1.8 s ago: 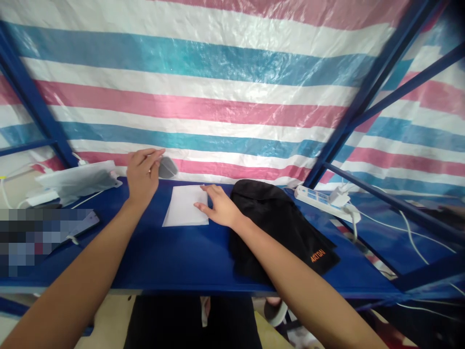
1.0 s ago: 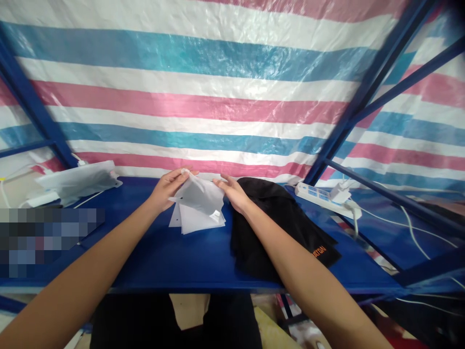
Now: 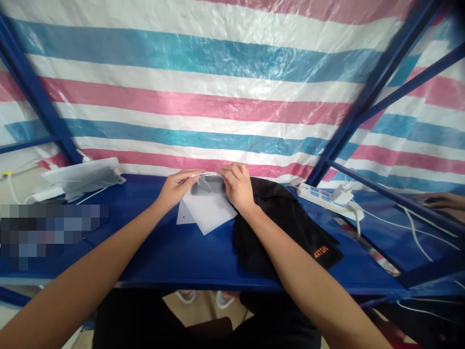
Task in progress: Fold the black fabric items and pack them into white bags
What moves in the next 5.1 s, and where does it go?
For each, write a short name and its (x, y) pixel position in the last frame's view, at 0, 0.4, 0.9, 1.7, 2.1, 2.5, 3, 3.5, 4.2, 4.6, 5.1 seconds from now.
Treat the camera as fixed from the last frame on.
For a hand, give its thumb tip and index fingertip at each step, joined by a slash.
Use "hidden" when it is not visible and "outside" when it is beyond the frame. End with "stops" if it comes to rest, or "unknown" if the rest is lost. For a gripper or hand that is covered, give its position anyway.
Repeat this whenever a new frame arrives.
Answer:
frosted white plastic bag: (207, 184) (202, 189) (208, 192) (203, 188) (206, 180) (206, 180) (204, 180) (198, 177) (201, 203) (201, 204) (199, 199)
black fabric cap with orange logo: (208, 185) (205, 191) (209, 190) (208, 189) (210, 180) (211, 179) (211, 179) (216, 183) (226, 179) (226, 178) (220, 180)
stack of white plastic bags: (206, 210) (206, 210) (206, 210) (206, 210) (206, 210) (206, 210) (206, 210) (206, 210) (206, 210) (202, 207) (199, 201)
left hand: (200, 177)/(204, 173) (202, 186)/(207, 184) (201, 184)/(206, 182) (200, 186)/(210, 179) (201, 181)/(197, 161) (196, 174)/(189, 187) (193, 173)/(185, 186) (187, 168)/(181, 179) (194, 191)/(191, 182) (201, 233)/(193, 202) (199, 219)/(197, 208)
right hand: (225, 175)/(215, 172) (203, 193)/(198, 184) (218, 182)/(214, 181) (215, 196)/(213, 185) (215, 188)/(216, 177) (213, 184)/(212, 177) (214, 181)/(213, 180) (221, 182)/(217, 180) (235, 174)/(228, 178) (234, 175)/(228, 178) (229, 175)/(226, 178)

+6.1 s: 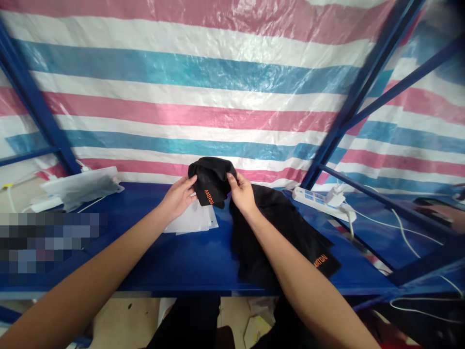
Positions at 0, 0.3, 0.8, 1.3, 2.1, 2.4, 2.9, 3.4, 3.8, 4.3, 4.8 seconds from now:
black fabric cap with orange logo: (211, 180) (217, 180) (238, 175) (280, 221) (269, 223) (277, 230) (319, 185) (279, 244) (277, 236) (261, 230) (282, 229)
left hand: (197, 177)/(198, 177) (196, 175)/(195, 174) (220, 173)/(220, 170) (241, 181)/(236, 177) (253, 245)/(256, 246) (265, 200)/(270, 196) (304, 220)/(301, 227) (263, 262)/(259, 228) (281, 303)/(281, 258) (295, 304)/(288, 254) (156, 179)/(148, 171)
right hand: (227, 176)/(224, 179) (238, 161)/(237, 171) (261, 143)/(270, 161) (291, 177)/(290, 183) (279, 271)/(277, 253) (291, 235)/(293, 239) unknown

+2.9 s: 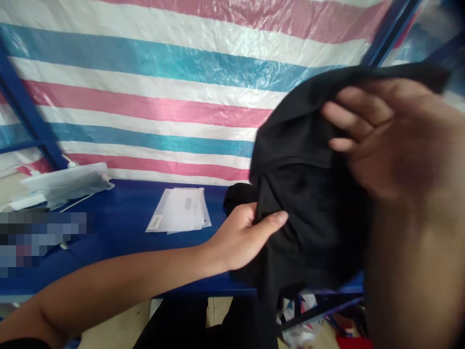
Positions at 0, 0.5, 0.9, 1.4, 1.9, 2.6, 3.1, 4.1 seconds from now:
black fabric cap with orange logo: (312, 184) (271, 243) (270, 235) (254, 229) (275, 228) stops
frosted white plastic bag: (68, 182) (68, 182) (68, 182) (68, 182) (68, 182) (103, 164) (187, 189) (180, 199)
black fabric cap with orange logo: (71, 184) (71, 184) (71, 184) (71, 184) (71, 184) (114, 163) (190, 192) (184, 200)
left hand: (296, 219)/(293, 226) (254, 261)/(252, 227) (271, 303)/(273, 257) (285, 304)/(281, 253) (148, 176)/(140, 167) (141, 166)/(125, 153) (179, 180)/(181, 180) (183, 193)/(190, 192)

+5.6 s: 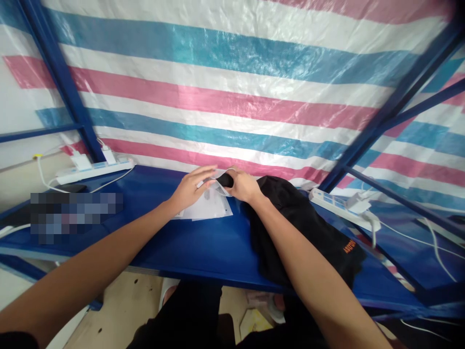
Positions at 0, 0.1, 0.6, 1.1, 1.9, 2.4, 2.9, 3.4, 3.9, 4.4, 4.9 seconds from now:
frosted white plastic bag: (216, 181) (216, 173) (208, 168) (207, 166) (201, 197) (199, 201) stops
black fabric cap with orange logo: (222, 180) (220, 173) (217, 168) (232, 160) (226, 170) (222, 175) (218, 168) (205, 170) (250, 133) (260, 201) (304, 213)
left hand: (213, 181)/(218, 170) (210, 175)/(202, 151) (196, 162)/(193, 175) (195, 160)/(187, 175) (193, 191)/(186, 175) (205, 196)/(197, 190) (208, 179)/(210, 170) (196, 164)/(198, 167) (221, 103)/(226, 112) (224, 199)/(226, 197) (264, 223)/(258, 217)
right hand: (222, 186)/(223, 174) (221, 181)/(224, 170) (221, 172)/(220, 168) (239, 161)/(239, 155) unknown

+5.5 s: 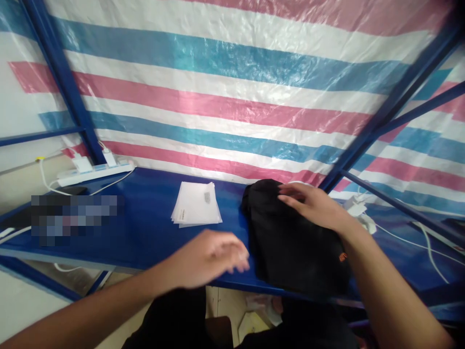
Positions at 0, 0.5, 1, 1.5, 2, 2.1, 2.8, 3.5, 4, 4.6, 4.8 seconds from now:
frosted white plastic bag: (197, 204) (197, 198) (195, 193) (186, 189) (188, 194) (189, 195) (195, 197) (194, 198) (192, 194) (191, 197) (182, 193)
black fabric cap with orange logo: (296, 238) (290, 227) stops
stack of white plastic bags: (197, 207) (197, 200) (195, 195) (186, 191) (188, 196) (189, 197) (195, 199) (193, 200) (191, 197) (190, 198) (181, 195)
left hand: (248, 250)/(249, 261) (197, 222)/(197, 207) (192, 218)/(196, 207) (188, 217)/(193, 209) (184, 215)/(192, 211) (187, 210)/(192, 210) (200, 194)/(191, 184) (202, 193)/(204, 191) (196, 184)/(195, 176) (201, 192)/(200, 184) (223, 215)/(225, 208)
right hand: (282, 198)/(279, 191) (212, 233)/(207, 195) (211, 222)/(205, 203) (209, 219)/(205, 201) (209, 221)/(204, 202) (208, 221)/(205, 202) (208, 221)/(205, 202) (213, 206)/(207, 206) (214, 203)/(207, 202) (214, 201)/(209, 198) (228, 185)/(225, 183)

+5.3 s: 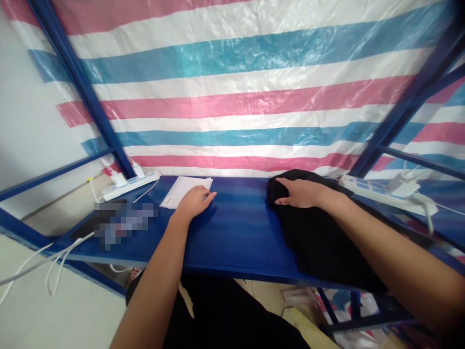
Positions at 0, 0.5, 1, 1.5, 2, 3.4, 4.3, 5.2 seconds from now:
black fabric cap with orange logo: (323, 223) (325, 224) (226, 206) (223, 206) (251, 221) (243, 223) (239, 222) (234, 197)
left hand: (217, 193)/(211, 201) (221, 190)/(219, 198) (218, 186)/(213, 178) (271, 228)/(275, 227) (229, 222)/(231, 229) (233, 206)/(237, 192) (276, 295)/(266, 232) (225, 193)/(215, 179)
right hand: (276, 199)/(277, 180) (280, 195)/(269, 179) (247, 174)/(245, 166) (247, 185)/(245, 174) (229, 184)/(230, 179) (249, 175)/(247, 176) (246, 178)/(244, 176) (246, 179)/(244, 182)

